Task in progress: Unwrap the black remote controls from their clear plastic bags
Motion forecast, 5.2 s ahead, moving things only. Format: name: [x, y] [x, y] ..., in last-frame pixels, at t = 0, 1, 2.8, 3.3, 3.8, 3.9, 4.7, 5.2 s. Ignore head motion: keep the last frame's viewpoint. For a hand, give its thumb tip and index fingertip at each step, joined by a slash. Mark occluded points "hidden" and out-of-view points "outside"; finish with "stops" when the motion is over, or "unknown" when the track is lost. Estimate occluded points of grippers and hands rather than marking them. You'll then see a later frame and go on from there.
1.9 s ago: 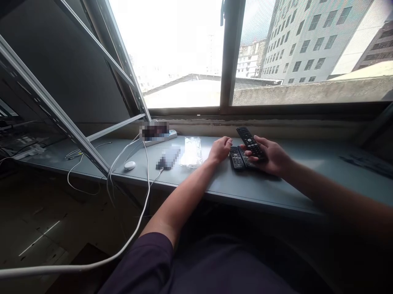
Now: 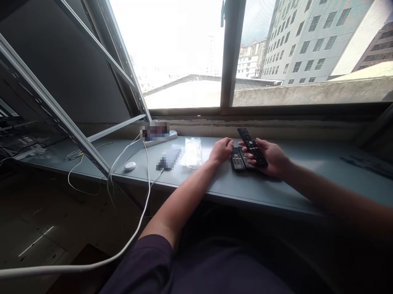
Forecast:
black remote control: [252, 146] [250, 146] [282, 163] hidden hidden hidden hidden hidden
black remote control: [249, 163] hidden [247, 159] [229, 155] hidden hidden hidden hidden
black remote control: hidden hidden [260, 162] [242, 162] [235, 163] stops
black remote control: hidden hidden [271, 164] [253, 164] [247, 166] [245, 164] [243, 162] [243, 162]
left hand: [232, 141]/[234, 144] [232, 142]/[235, 145] [257, 169]/[255, 159] [232, 152]/[232, 154] [229, 153]/[229, 150] [229, 153]/[229, 149] [232, 154]/[230, 150] [233, 154]/[230, 153]
right hand: [253, 141]/[245, 139] [251, 138]/[242, 140] [257, 153]/[262, 149] [243, 153]/[242, 147] [240, 163]/[231, 152] [238, 171]/[231, 152] stops

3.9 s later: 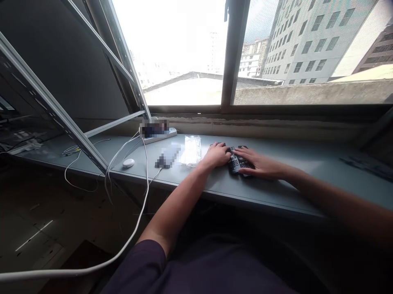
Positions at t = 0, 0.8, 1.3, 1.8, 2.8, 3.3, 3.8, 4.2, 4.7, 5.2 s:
black remote control: [235, 162] [232, 161] [233, 161] [233, 159] [236, 156] stops
black remote control: [245, 163] [243, 160] [243, 161] [243, 160] [244, 157] stops
left hand: [229, 152]/[229, 148] [231, 153]/[230, 149] [233, 152]/[229, 151] [234, 153]/[230, 151] [237, 157]/[231, 151] [242, 158]/[234, 149] [246, 160]/[236, 149] [245, 157]/[237, 149] [211, 144]/[199, 142] [209, 147]/[195, 144]
right hand: [238, 170]/[230, 151] [234, 169]/[228, 155] [235, 171]/[230, 154] [234, 173]/[229, 155] [242, 161]/[237, 145] [236, 169]/[230, 152] stops

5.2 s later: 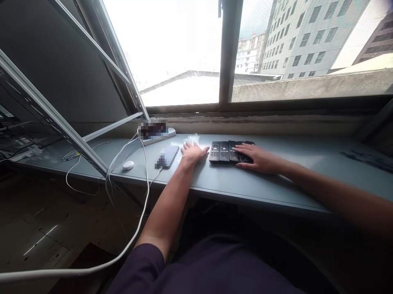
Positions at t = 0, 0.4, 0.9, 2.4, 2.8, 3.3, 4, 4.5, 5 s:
clear plastic bag: [192, 143] [192, 119] hidden [213, 130] [214, 131] [216, 132] [223, 135] [224, 136] [216, 132]
left hand: [209, 146]/[194, 144] [209, 129]/[195, 114] unknown
right hand: [237, 166]/[231, 150] [236, 163]/[231, 151] [237, 154]/[236, 135] [244, 149]/[236, 136] [242, 151]/[233, 140] [241, 152]/[233, 142] [240, 153]/[233, 140] [239, 155]/[232, 146] [247, 145]/[240, 136]

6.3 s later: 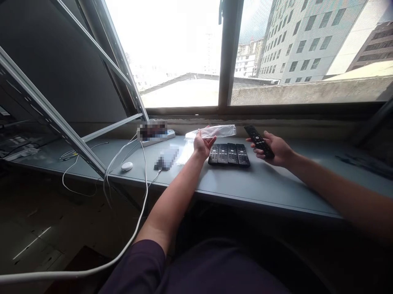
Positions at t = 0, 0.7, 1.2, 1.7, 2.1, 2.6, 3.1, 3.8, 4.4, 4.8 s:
black remote control: [259, 142] [257, 138] [257, 144] [252, 144] [253, 144] [251, 145] [252, 145] [252, 142] [259, 136] [254, 142]
left hand: [199, 130]/[208, 125] [196, 129]/[206, 127] [200, 128]/[206, 127] [201, 128]/[208, 128] [201, 129]/[208, 128] [200, 128]/[208, 129] [199, 128]/[208, 128] [201, 127]/[208, 129] [209, 132]/[205, 127] [207, 131]/[206, 127]
right hand: [261, 134]/[252, 138] [260, 133]/[249, 136] [258, 135]/[247, 139] [253, 140]/[248, 140] [253, 139]/[245, 141] [250, 139]/[245, 141] [252, 139]/[243, 141] [251, 140]/[247, 139] [249, 140]/[257, 135] [245, 144]/[254, 139]

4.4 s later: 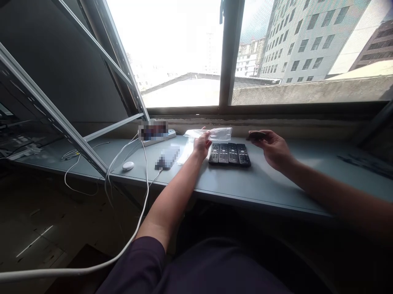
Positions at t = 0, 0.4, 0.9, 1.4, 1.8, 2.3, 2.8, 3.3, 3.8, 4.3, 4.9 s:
black remote control: [259, 136] [254, 142] [249, 139] [242, 147] [238, 147] [236, 142] [233, 139] [232, 139] [232, 138] [225, 135] [221, 136]
clear plastic bag: [209, 134] [209, 134] [206, 133] [211, 134] [215, 134] [210, 132] [214, 131] [217, 133] [218, 131] [214, 131] [215, 131]
left hand: [209, 132]/[205, 126] [208, 131]/[207, 126] [204, 129]/[206, 127] [218, 132]/[218, 131] [231, 138]/[227, 136] [222, 132]/[220, 133] [216, 129]/[215, 130] [222, 132]/[221, 133] [215, 129]/[213, 128] [211, 129]/[209, 129] [217, 130]/[213, 131]
right hand: [250, 140]/[258, 135] [246, 144]/[255, 139] [248, 139]/[247, 138] [241, 148]/[239, 145] [239, 149]/[239, 144] [243, 146]/[245, 144] [244, 144]/[246, 142] [243, 144]/[246, 142] [245, 143]/[247, 141] [246, 141]/[246, 140] [244, 143]/[242, 140]

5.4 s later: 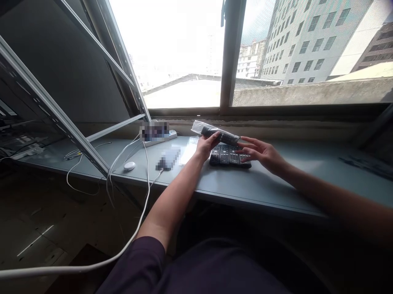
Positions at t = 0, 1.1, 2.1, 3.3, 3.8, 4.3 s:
black remote control: [220, 136] [215, 134] [213, 131] [228, 132] [241, 144] [257, 152]
clear plastic bag: [216, 133] [216, 134] [214, 131] [228, 133] [241, 144] [257, 152]
left hand: [220, 132]/[215, 132] [229, 137]/[226, 136] [233, 141]/[229, 138] [240, 155]/[236, 140] [244, 153]/[244, 143] [223, 143]/[222, 141]
right hand: [242, 151]/[239, 139] [244, 152]/[238, 134] [245, 150]/[234, 142] [243, 151]/[236, 137] [246, 143]/[239, 141] [254, 145]/[251, 149]

